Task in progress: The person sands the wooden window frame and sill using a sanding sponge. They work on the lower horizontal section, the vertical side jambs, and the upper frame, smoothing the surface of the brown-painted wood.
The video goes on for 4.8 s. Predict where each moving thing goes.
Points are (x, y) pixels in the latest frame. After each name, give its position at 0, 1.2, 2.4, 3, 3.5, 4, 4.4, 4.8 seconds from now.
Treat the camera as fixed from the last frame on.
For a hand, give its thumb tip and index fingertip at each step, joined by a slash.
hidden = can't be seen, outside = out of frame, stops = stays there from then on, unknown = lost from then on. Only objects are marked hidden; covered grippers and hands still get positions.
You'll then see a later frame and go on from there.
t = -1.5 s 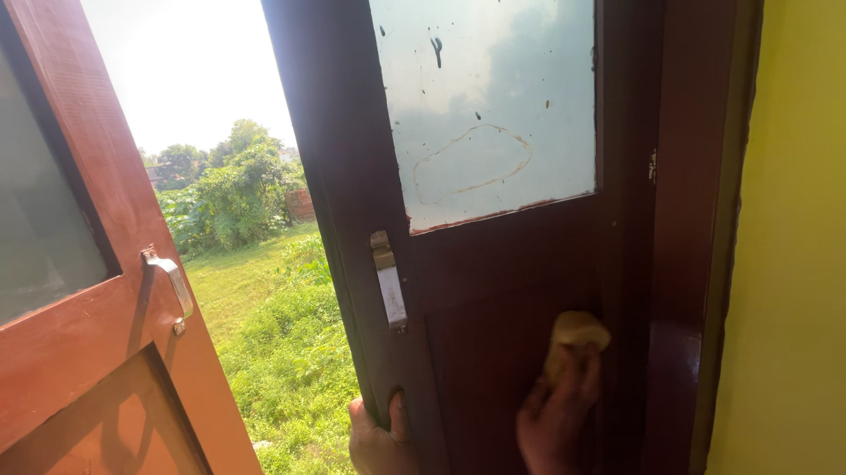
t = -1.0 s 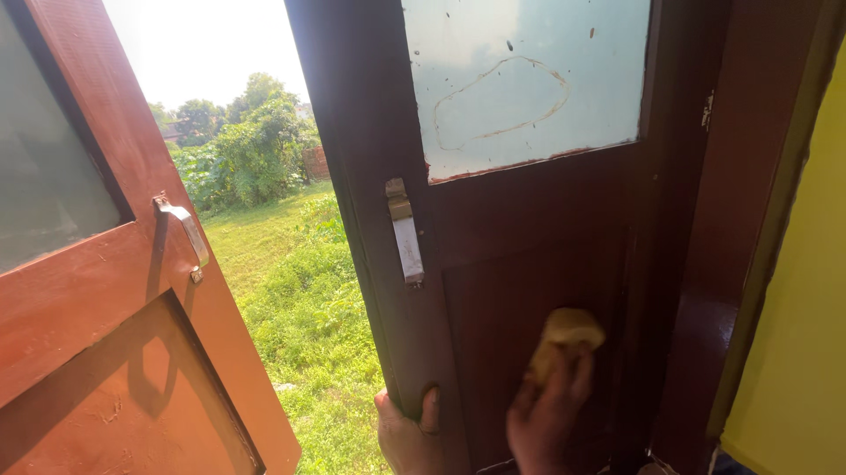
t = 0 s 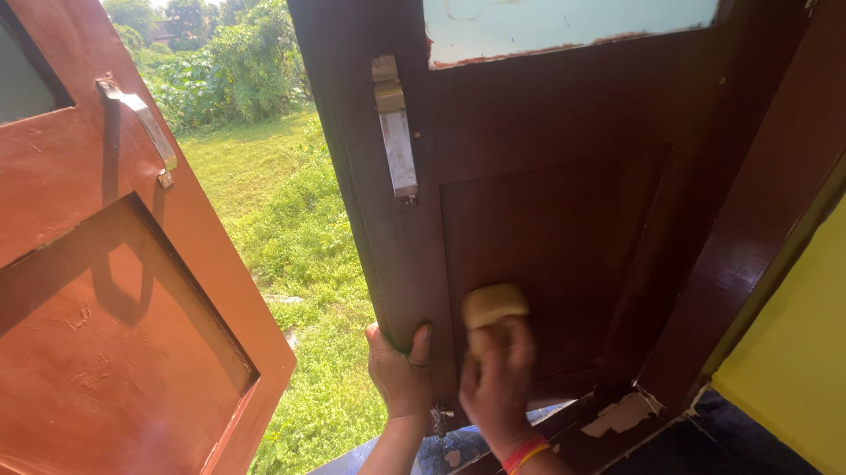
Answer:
yellow sanding sponge: (494, 310) (532, 348) (605, 378) (536, 398) (564, 374) (658, 267) (626, 308) (619, 219)
brown wooden window shutter with paint-flecked glass pane: (535, 178) (492, 239) (512, 232) (511, 227) (512, 215) (519, 140) (505, 108) (483, 91)
left hand: (429, 322)/(398, 323) (421, 373)/(382, 367) (430, 373)/(387, 366) (431, 377)/(391, 369) (429, 380)/(388, 374) (428, 308)/(382, 298) (423, 293)/(386, 287) (399, 291)/(361, 287)
right hand: (475, 355)/(482, 329) (508, 370)/(527, 356) (586, 384)/(622, 379) (517, 384)/(532, 397) (545, 371)/(580, 375) (628, 290)/(668, 272) (602, 308)/(644, 311) (585, 232)/(632, 216)

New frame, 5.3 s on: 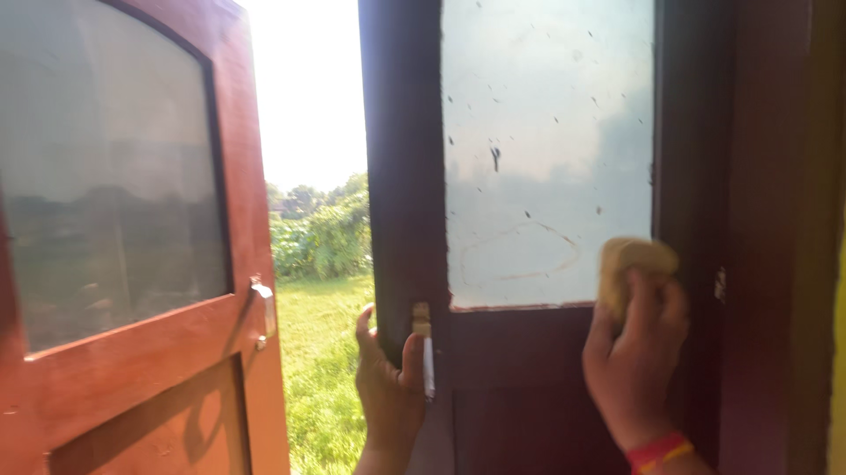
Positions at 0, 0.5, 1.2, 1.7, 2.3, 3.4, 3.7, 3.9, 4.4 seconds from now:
yellow sanding sponge: (634, 269) (437, 261) (367, 265) (576, 185) (705, 247) outside outside outside outside
brown wooden window shutter with paint-flecked glass pane: (542, 277) (556, 277) (561, 240) (555, 266) (513, 254) outside stops
left hand: (413, 329)/(373, 306) (403, 322)/(394, 318) (421, 320)/(401, 312) (425, 306)/(400, 291) (443, 309)/(396, 285) outside outside outside outside
right hand: (604, 307)/(635, 268) (449, 312)/(440, 272) (407, 261)/(380, 260) (592, 223)/(585, 191) (745, 270)/(715, 256) outside outside outside outside

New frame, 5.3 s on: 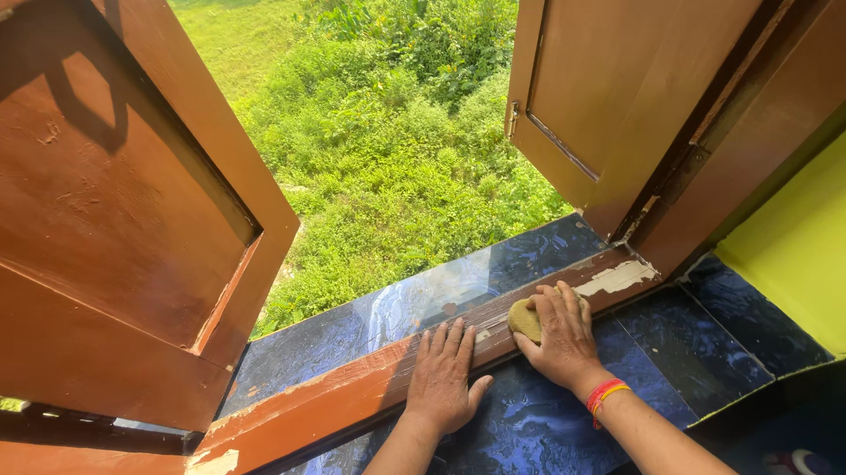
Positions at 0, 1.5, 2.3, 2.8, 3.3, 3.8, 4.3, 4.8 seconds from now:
yellow sanding sponge: (527, 319) (537, 306) (581, 294) (561, 300) (536, 312) (455, 354) (442, 361) (420, 381)
left hand: (491, 379)/(468, 328) (483, 369)/(463, 330) (435, 395)/(419, 350) (417, 406)/(398, 360) (418, 411)/(399, 364) (467, 392)/(442, 335) (462, 380)/(451, 346) (434, 393)/(437, 364)
right hand: (521, 335)/(535, 303) (527, 323)/(533, 280) (565, 308)/(579, 275) (542, 316)/(554, 282) (514, 327)/(532, 293) (459, 376)/(454, 329) (473, 356)/(471, 329) (477, 356)/(474, 325)

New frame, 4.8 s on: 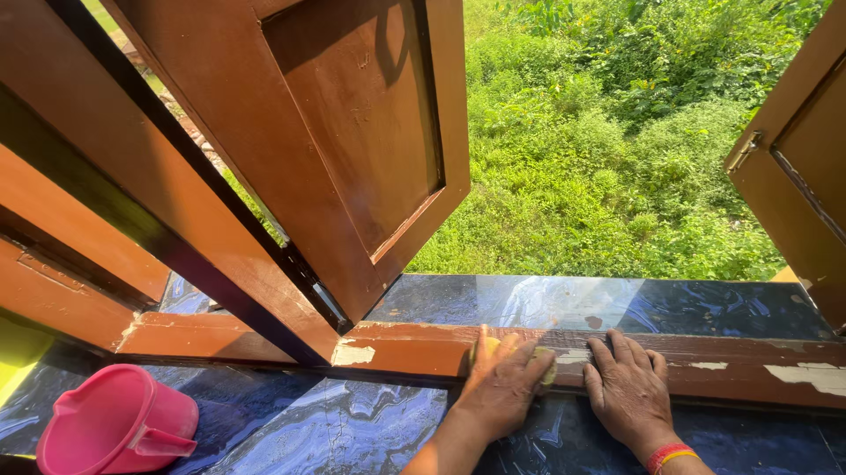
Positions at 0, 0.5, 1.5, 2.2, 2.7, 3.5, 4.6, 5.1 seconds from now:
yellow sanding sponge: (522, 362) (500, 342) (478, 340) (361, 339) (383, 337) (485, 332) (492, 337) (492, 342)
left hand: (532, 379)/(546, 355) (558, 378)/(544, 331) (512, 373)/(507, 334) (396, 353)/(383, 320) (425, 353)/(408, 314) (523, 360)/(514, 319) (524, 371)/(514, 325) (526, 382)/(521, 336)
right hand: (588, 368)/(595, 338) (593, 365)/(601, 335) (552, 343)/(554, 319) (555, 353)/(557, 325) (552, 351)/(554, 325) (547, 337)/(552, 310) (550, 339)/(550, 313) (549, 340)/(553, 318)

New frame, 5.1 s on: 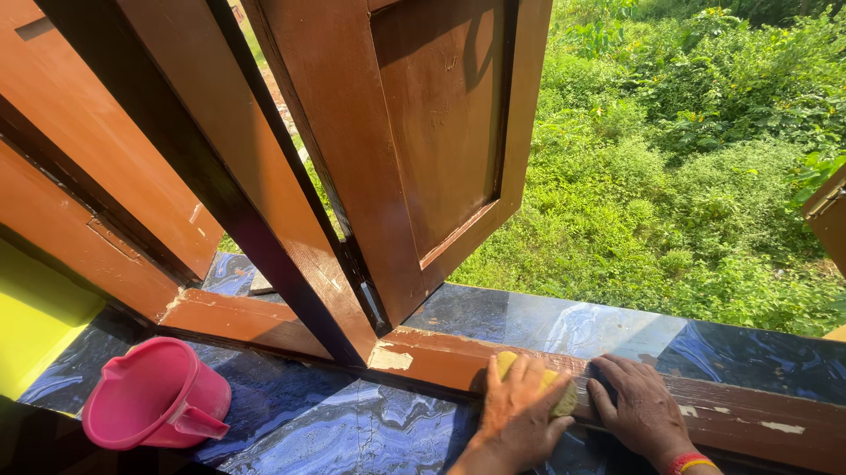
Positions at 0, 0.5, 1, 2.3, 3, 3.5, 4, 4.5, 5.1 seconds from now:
yellow sanding sponge: (534, 379) (524, 377) (524, 376) (442, 348) (527, 382) (526, 380) (527, 377) (546, 391) (503, 364)
left hand: (569, 428)/(567, 377) (554, 415)/(548, 363) (559, 424)/(554, 374) (483, 369)/(460, 331) (562, 421)/(548, 367) (560, 420)/(547, 364) (569, 428)/(561, 372) (576, 435)/(568, 378) (540, 389)/(531, 346)
right hand: (593, 384)/(598, 360) (593, 384)/(600, 361) (592, 385)/(599, 362) (597, 387)/(609, 384) (594, 383)/(604, 382) stops

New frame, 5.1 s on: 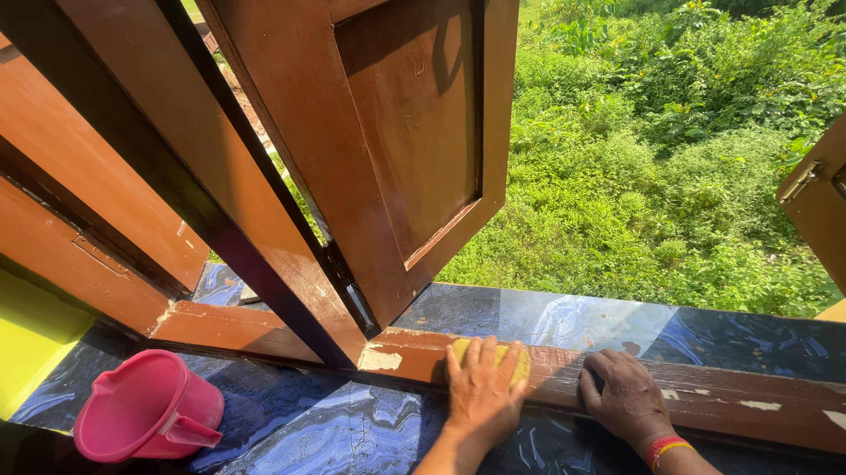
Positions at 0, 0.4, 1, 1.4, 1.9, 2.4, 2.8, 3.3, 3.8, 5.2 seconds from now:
yellow sanding sponge: (489, 359) (528, 376) (515, 369) (528, 381) (527, 382) (532, 381) (530, 379) (531, 380) (503, 372) (464, 354)
left hand: (526, 382)/(516, 340) (561, 410)/(550, 359) (551, 392)/(530, 349) (561, 411)/(543, 362) (556, 414)/(539, 366) (561, 405)/(547, 365) (574, 406)/(548, 362) (563, 404)/(542, 367) (535, 387)/(510, 352) (500, 360)/(472, 345)
right hand: (585, 372)/(591, 368) (581, 368)/(589, 367) (574, 374)/(581, 351) (572, 375)/(579, 350) (578, 370)/(583, 352) stops

